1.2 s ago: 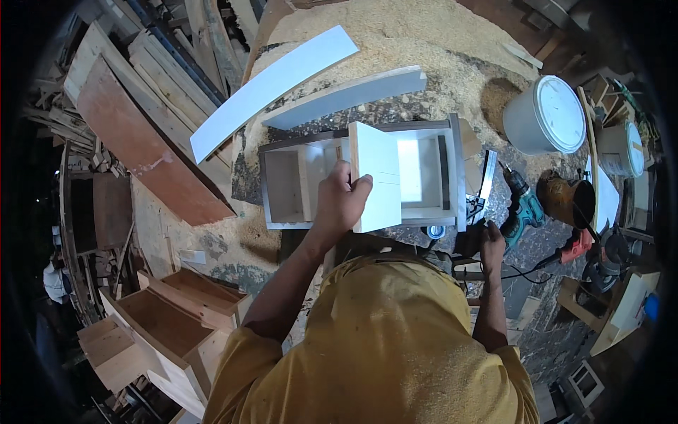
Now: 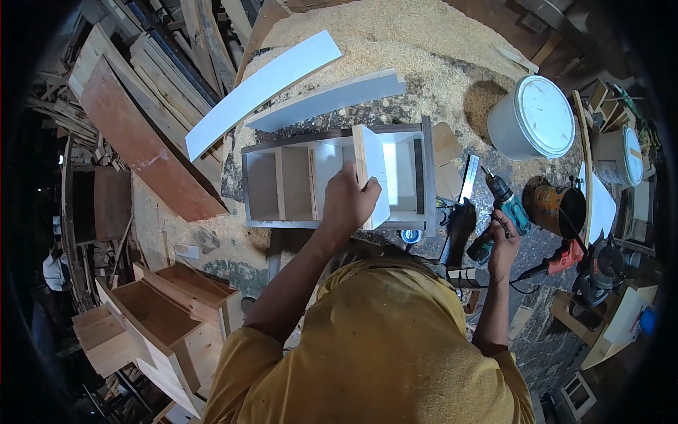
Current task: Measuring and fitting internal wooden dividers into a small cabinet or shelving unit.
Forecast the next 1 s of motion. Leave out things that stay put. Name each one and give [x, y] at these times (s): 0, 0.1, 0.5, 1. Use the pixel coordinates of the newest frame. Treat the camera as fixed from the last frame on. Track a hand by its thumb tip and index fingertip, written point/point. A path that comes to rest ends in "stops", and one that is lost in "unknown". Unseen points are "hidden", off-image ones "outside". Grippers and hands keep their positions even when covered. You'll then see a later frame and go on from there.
left hand: [373, 182]/[357, 180] [377, 182]/[361, 177] [394, 185]/[381, 176] [394, 185]/[379, 179]
right hand: [495, 222]/[495, 212] [496, 221]/[497, 211] [500, 219]/[499, 207] [496, 181]/[495, 170]

